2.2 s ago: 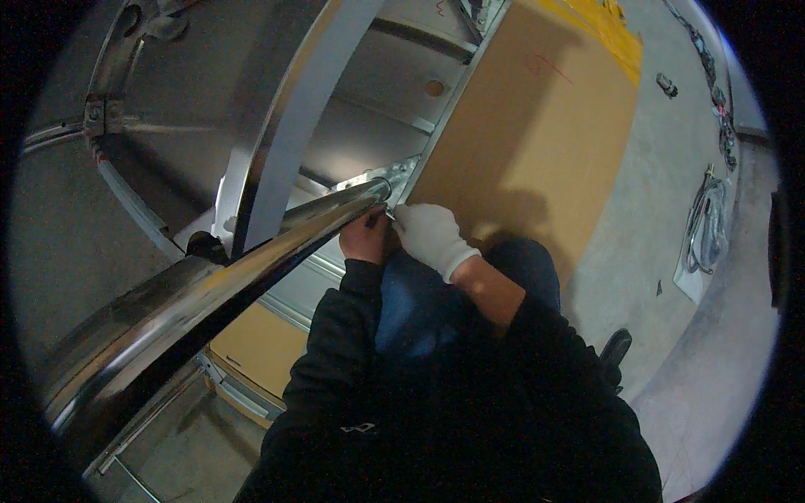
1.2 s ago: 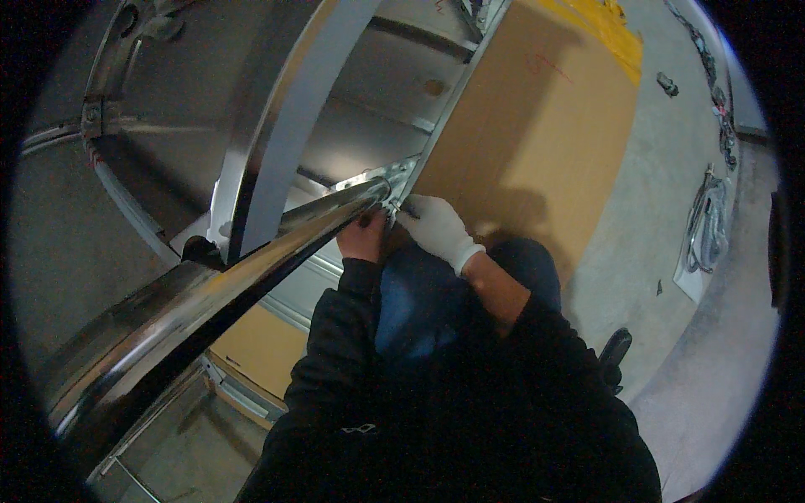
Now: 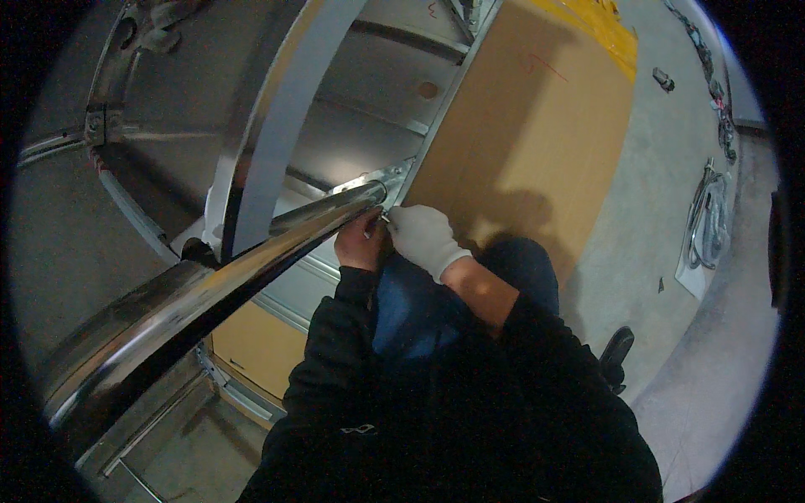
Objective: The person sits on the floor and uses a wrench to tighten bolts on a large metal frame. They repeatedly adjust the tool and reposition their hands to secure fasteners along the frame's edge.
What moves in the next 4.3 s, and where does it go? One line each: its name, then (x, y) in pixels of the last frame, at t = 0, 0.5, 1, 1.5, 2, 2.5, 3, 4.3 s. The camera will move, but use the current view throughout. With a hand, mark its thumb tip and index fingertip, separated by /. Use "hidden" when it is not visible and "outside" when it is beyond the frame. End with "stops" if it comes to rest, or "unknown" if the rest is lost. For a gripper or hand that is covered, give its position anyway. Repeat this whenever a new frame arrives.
small metal wrench: (387, 219) (384, 214) (387, 206) (391, 198) (394, 189) (400, 185) (398, 222) (386, 218)
right hand: (392, 225)/(397, 223) (394, 223)/(394, 222) (396, 214)/(398, 211) (396, 203)/(395, 198) (388, 193)/(397, 189) (391, 190)/(394, 195) (402, 230)/(406, 225) (397, 229)/(397, 226)

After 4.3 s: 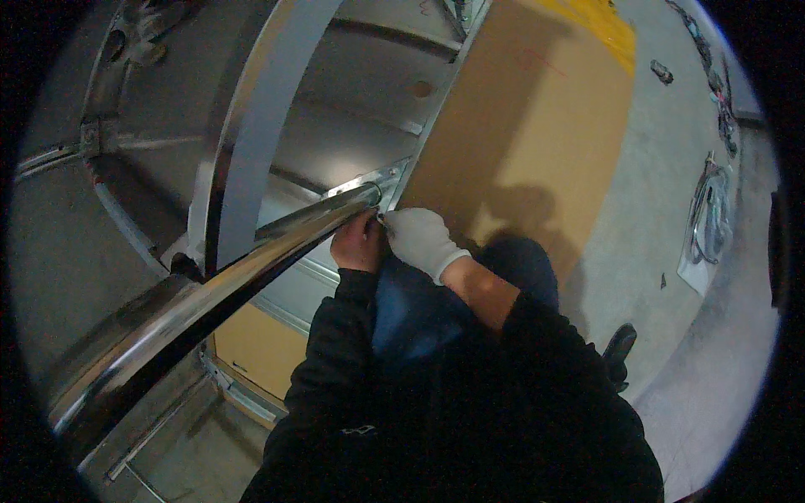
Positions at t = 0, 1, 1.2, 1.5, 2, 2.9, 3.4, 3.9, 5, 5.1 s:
small metal wrench: (382, 220) (389, 199) (381, 193) (383, 199) (391, 220) (380, 214) (383, 211) (386, 208) (388, 221) (386, 225)
right hand: (393, 230)/(394, 227) (395, 199)/(394, 189) (383, 188)/(384, 178) (388, 197)/(386, 191) (397, 226)/(401, 220) (398, 222)/(393, 218) (383, 199)/(385, 192) (399, 205)/(396, 204) (396, 227)/(397, 221) (394, 229)/(394, 225)

